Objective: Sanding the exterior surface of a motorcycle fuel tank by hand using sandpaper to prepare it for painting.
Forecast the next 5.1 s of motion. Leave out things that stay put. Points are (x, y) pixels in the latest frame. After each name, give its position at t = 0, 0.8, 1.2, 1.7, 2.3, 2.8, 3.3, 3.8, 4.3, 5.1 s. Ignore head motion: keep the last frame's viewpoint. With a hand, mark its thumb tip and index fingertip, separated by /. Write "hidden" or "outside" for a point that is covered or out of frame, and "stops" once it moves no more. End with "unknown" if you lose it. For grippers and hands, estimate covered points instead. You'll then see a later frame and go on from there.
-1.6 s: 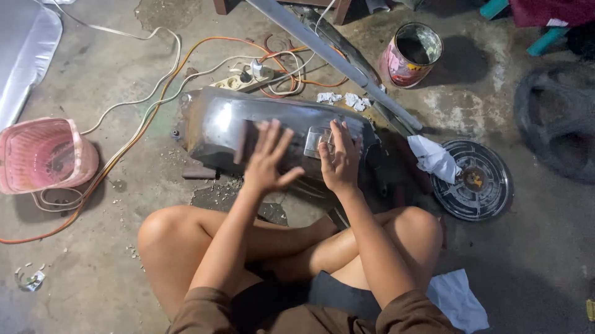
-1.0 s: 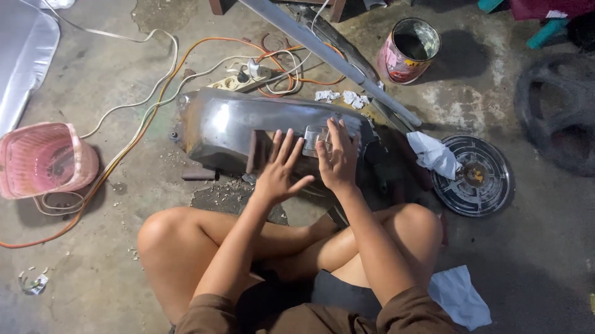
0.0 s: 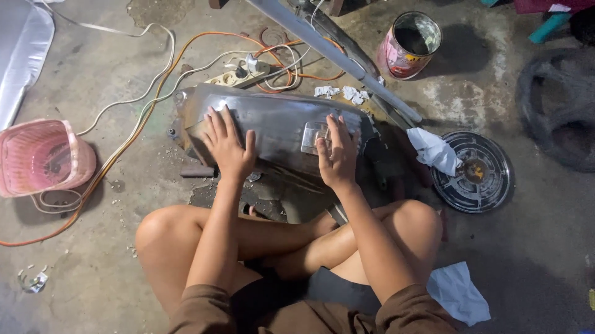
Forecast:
dark brown sandpaper sheet: (214, 135) (220, 140) (257, 152) (262, 160) (262, 160) (224, 146) (217, 145) (258, 154) (272, 157) (211, 139)
left hand: (255, 132)/(226, 107) (259, 136)/(226, 115) (306, 167)/(282, 130) (313, 174)/(285, 139) (310, 176)/(286, 139) (262, 137)/(222, 120) (251, 132)/(221, 114) (303, 160)/(276, 129) (321, 173)/(293, 136) (239, 127)/(207, 112)

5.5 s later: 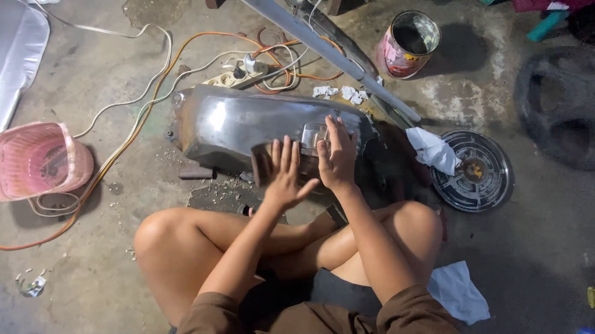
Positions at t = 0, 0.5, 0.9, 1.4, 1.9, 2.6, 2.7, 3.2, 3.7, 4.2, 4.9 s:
dark brown sandpaper sheet: (275, 162) (271, 164) (219, 144) (232, 143) (246, 148) (220, 143) (200, 139) (256, 153) (248, 153) (258, 156) (272, 158)
left hand: (319, 182)/(297, 145) (316, 181)/(291, 145) (259, 135)/(227, 115) (276, 142)/(251, 115) (294, 156)/(266, 121) (256, 130)/(223, 115) (218, 118)/(190, 113) (305, 163)/(277, 129) (299, 157)/(265, 127) (307, 167)/(278, 134) (314, 174)/(291, 137)

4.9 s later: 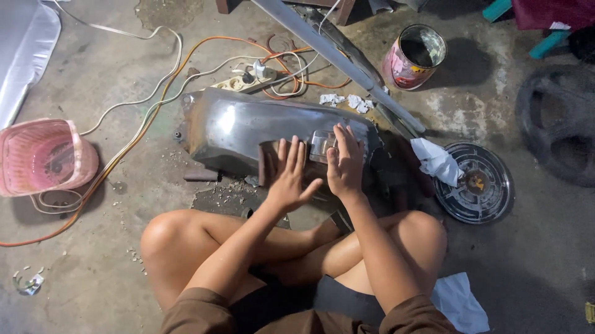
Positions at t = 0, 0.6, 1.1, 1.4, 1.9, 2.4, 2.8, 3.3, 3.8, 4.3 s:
dark brown sandpaper sheet: (281, 163) (278, 159) (240, 151) (283, 160) (266, 157) (227, 147) (234, 148) (268, 156) (270, 156) (238, 148)
left hand: (321, 180)/(300, 144) (324, 179)/(301, 141) (292, 152)/(257, 124) (325, 180)/(306, 143) (313, 169)/(284, 133) (260, 133)/(225, 118) (275, 140)/(244, 117) (307, 168)/(288, 134) (315, 174)/(291, 136) (286, 149)/(255, 120)

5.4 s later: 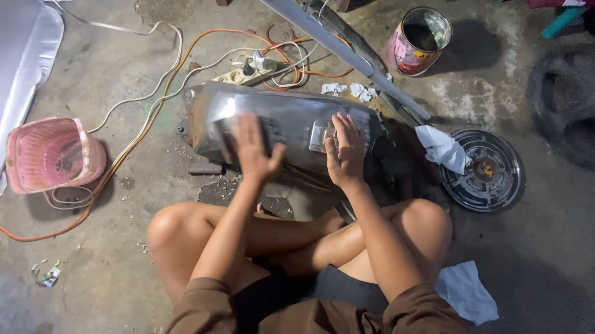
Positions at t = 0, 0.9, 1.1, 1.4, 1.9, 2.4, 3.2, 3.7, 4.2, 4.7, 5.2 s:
dark brown sandpaper sheet: (241, 139) (257, 145) (266, 144) (231, 141) (222, 135) (258, 141) (227, 138) (223, 138) (275, 149) (257, 145) (226, 138)
left hand: (285, 148)/(255, 116) (303, 160)/(276, 123) (307, 163)/(287, 127) (277, 140)/(242, 114) (258, 124)/(225, 105) (303, 153)/(278, 118) (270, 132)/(233, 110) (264, 128)/(228, 108) (317, 168)/(297, 131) (306, 158)/(278, 122) (270, 130)/(234, 109)

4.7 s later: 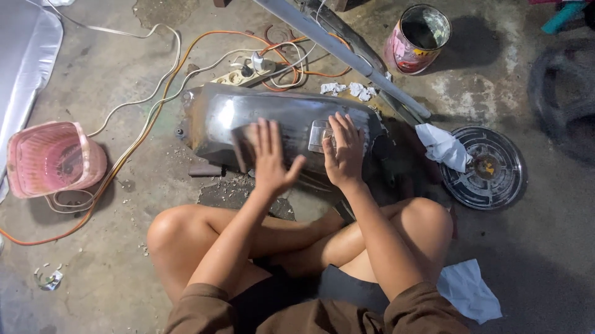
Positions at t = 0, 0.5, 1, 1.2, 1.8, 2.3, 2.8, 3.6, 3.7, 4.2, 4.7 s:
dark brown sandpaper sheet: (256, 147) (224, 140) (233, 139) (232, 141) (236, 145) (219, 137) (231, 133) (221, 139) (238, 143) (223, 136) (239, 135)
left hand: (305, 159)/(276, 123) (268, 131)/(231, 111) (281, 138)/(248, 110) (279, 138)/(243, 112) (283, 144)/(249, 116) (259, 127)/(225, 108) (273, 136)/(248, 107) (260, 127)/(225, 109) (286, 145)/(254, 117) (265, 130)/(231, 107) (284, 144)/(258, 111)

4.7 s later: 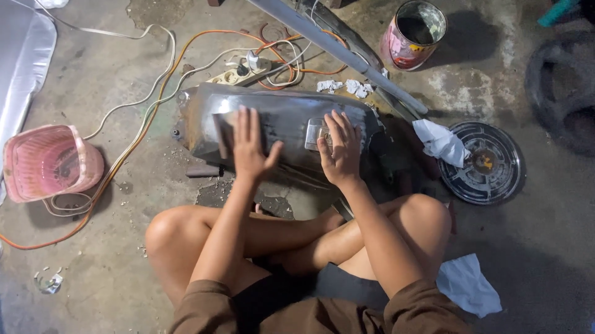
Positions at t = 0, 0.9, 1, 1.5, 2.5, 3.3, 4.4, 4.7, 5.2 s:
dark brown sandpaper sheet: (238, 135) (247, 144) (268, 147) (240, 141) (221, 136) (232, 143) (223, 135) (228, 138) (209, 132)
left hand: (283, 144)/(256, 111) (296, 156)/(266, 120) (313, 169)/(291, 129) (288, 149)/(256, 117) (264, 129)/(229, 105) (281, 144)/(242, 117) (269, 131)/(235, 106) (276, 138)/(238, 111) (240, 121)/(208, 105)

